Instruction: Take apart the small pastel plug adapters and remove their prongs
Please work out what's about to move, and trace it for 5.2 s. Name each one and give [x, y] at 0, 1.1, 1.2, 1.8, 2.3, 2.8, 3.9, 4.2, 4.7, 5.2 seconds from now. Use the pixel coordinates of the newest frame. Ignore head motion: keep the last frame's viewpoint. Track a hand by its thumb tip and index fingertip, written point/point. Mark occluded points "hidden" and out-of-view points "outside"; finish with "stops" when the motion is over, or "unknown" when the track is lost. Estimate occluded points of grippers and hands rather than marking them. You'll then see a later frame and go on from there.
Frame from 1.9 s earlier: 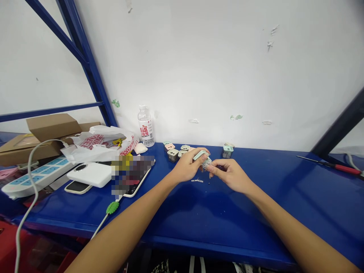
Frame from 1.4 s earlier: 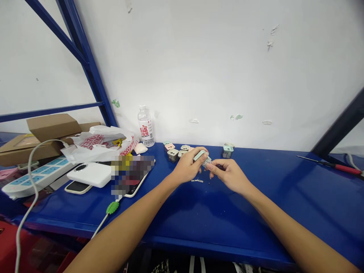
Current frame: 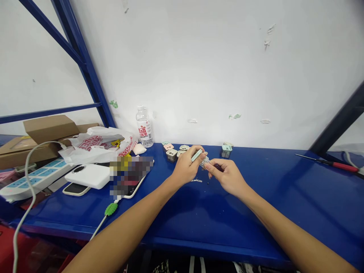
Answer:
mint green plug adapter: [201, 159] [204, 159] [204, 160] [204, 157] [205, 159] [205, 159] [203, 163] [205, 165] [206, 167] [198, 161]
small red precision screwdriver: [215, 168] [219, 166] [219, 166] [221, 163] [220, 165] [220, 165] [221, 165] [221, 166] [221, 167] [221, 162]
left hand: [205, 153]/[205, 153] [204, 166]/[208, 147] [205, 167]/[208, 147] [203, 163]/[209, 147] [204, 164]/[209, 151] [204, 163]/[209, 151] [210, 169]/[210, 159] [209, 172]/[209, 162] [210, 175]/[208, 164] [204, 167]/[205, 154]
right hand: [204, 164]/[209, 176] [206, 161]/[211, 173] [206, 161]/[211, 173] [209, 162]/[215, 169] [208, 162]/[213, 172] [208, 162]/[213, 173] [208, 161]/[213, 171] [207, 162]/[214, 172] [204, 166]/[215, 174] [214, 154]/[207, 157]

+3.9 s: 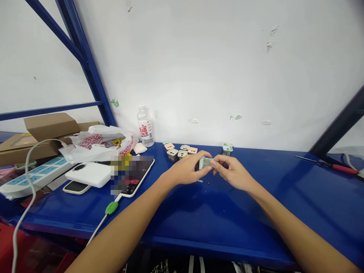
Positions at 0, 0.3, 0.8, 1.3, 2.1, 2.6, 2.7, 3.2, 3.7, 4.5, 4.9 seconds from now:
mint green plug adapter: [205, 163] [206, 165] [207, 167] [200, 161] [190, 173] [196, 175] [196, 175] [197, 173] [197, 163] [199, 165] [202, 168]
small red precision screwdriver: [223, 165] [223, 166] [222, 167] [222, 162] [215, 167] [215, 167] [215, 168] [223, 164] [220, 164] stops
small metal prong: [200, 181] [200, 181] [200, 181] [200, 181] [200, 181] hidden hidden hidden [207, 165] [206, 166] [207, 170]
left hand: [211, 169]/[211, 160] [210, 172]/[210, 162] [211, 175]/[209, 164] [205, 167]/[207, 154] [193, 183]/[191, 183] [198, 181]/[202, 180] [199, 181]/[202, 180] [199, 179]/[202, 179] [210, 162]/[208, 165] [202, 170]/[214, 150] [205, 173]/[218, 153]
right hand: [210, 161]/[214, 171] [209, 162]/[215, 172] [206, 166]/[217, 174] [216, 154]/[209, 157] [213, 155]/[214, 170] [214, 155]/[215, 169] [214, 155]/[215, 169] [224, 147]/[222, 166] [208, 164]/[209, 160] [209, 166]/[207, 164] [206, 169]/[210, 165]

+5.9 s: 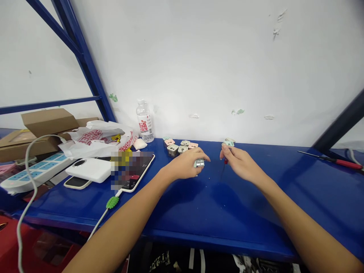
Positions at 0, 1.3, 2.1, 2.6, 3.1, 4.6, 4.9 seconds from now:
small red precision screwdriver: [226, 161] [224, 158] [225, 156] [226, 156] [221, 160] [216, 161] [215, 159]
left hand: [201, 167]/[210, 163] [208, 180]/[208, 173] [210, 173]/[207, 173] [209, 177]/[216, 160] [201, 172]/[218, 150] [199, 165]/[209, 145] [199, 165]/[210, 146]
right hand: [222, 144]/[221, 161] [224, 144]/[223, 158] [229, 144]/[226, 154] [226, 151]/[231, 150] [219, 160]/[218, 156] [214, 165]/[207, 151] [214, 163]/[207, 151]

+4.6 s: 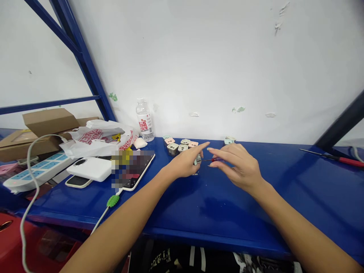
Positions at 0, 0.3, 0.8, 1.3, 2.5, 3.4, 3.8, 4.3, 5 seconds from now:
mint green plug adapter: [197, 159] [197, 159] [197, 160] [189, 157] [190, 167] [194, 161] [198, 164] [202, 163] [203, 167]
small metal prong: [195, 174] [195, 174] [195, 174] [195, 174] [196, 174] [207, 164] [208, 166] [205, 163] hidden
left hand: [199, 164]/[209, 144] [199, 164]/[210, 144] [198, 163]/[210, 151] [193, 164]/[195, 161] [191, 172]/[194, 175] [204, 170]/[208, 160] [206, 169]/[207, 168] [204, 170]/[216, 147] [207, 170]/[217, 142]
right hand: [213, 163]/[207, 150] [213, 161]/[207, 149] [213, 160]/[207, 148] [212, 155]/[211, 154] [218, 147]/[216, 153] [211, 162]/[213, 167] [209, 163]/[211, 169] [207, 162]/[212, 168] [204, 163]/[215, 169]

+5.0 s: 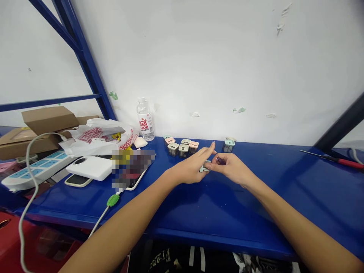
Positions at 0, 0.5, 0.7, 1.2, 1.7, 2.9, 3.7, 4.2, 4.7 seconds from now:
mint green plug adapter: [204, 167] [190, 162] [190, 163] [193, 165] [194, 165] [196, 163] [198, 164] stops
small red precision screwdriver: [220, 162] [218, 158] [214, 158] [211, 158] [213, 155] [216, 154] [216, 152] [214, 157] [214, 157]
left hand: [208, 170]/[218, 143] [192, 168]/[198, 169] [190, 171]/[197, 171] [195, 174]/[197, 170] [199, 172]/[198, 171] [202, 170]/[203, 166] [200, 171]/[213, 150] [200, 173]/[212, 153] [201, 174]/[213, 153]
right hand: [205, 163]/[216, 169] [215, 149]/[216, 158] [213, 150]/[213, 158] [213, 151]/[210, 158] [216, 148]/[212, 155] [218, 150]/[216, 143] [219, 152]/[216, 143] [216, 156]/[215, 132] [215, 157]/[211, 141]

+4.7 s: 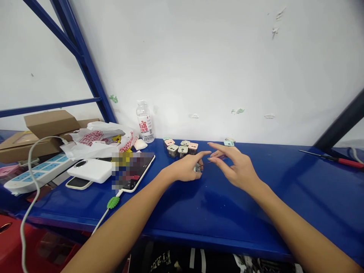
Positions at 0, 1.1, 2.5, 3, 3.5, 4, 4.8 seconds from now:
mint green plug adapter: [198, 168] [197, 166] [191, 154] [194, 158] [196, 162] stops
small red precision screwdriver: [213, 159] [215, 156] [225, 147] [244, 136] [245, 136] [244, 137] [230, 149]
left hand: [200, 175]/[212, 154] [199, 172]/[213, 156] [200, 164]/[199, 150] [201, 162]/[203, 153] [199, 167]/[202, 162] [198, 168]/[202, 162] [201, 171]/[203, 158]
right hand: [213, 159]/[209, 143] [214, 161]/[209, 145] [223, 146]/[226, 147] [244, 132]/[247, 135] [245, 132]/[247, 135] [243, 132]/[245, 136] [227, 145]/[229, 153]

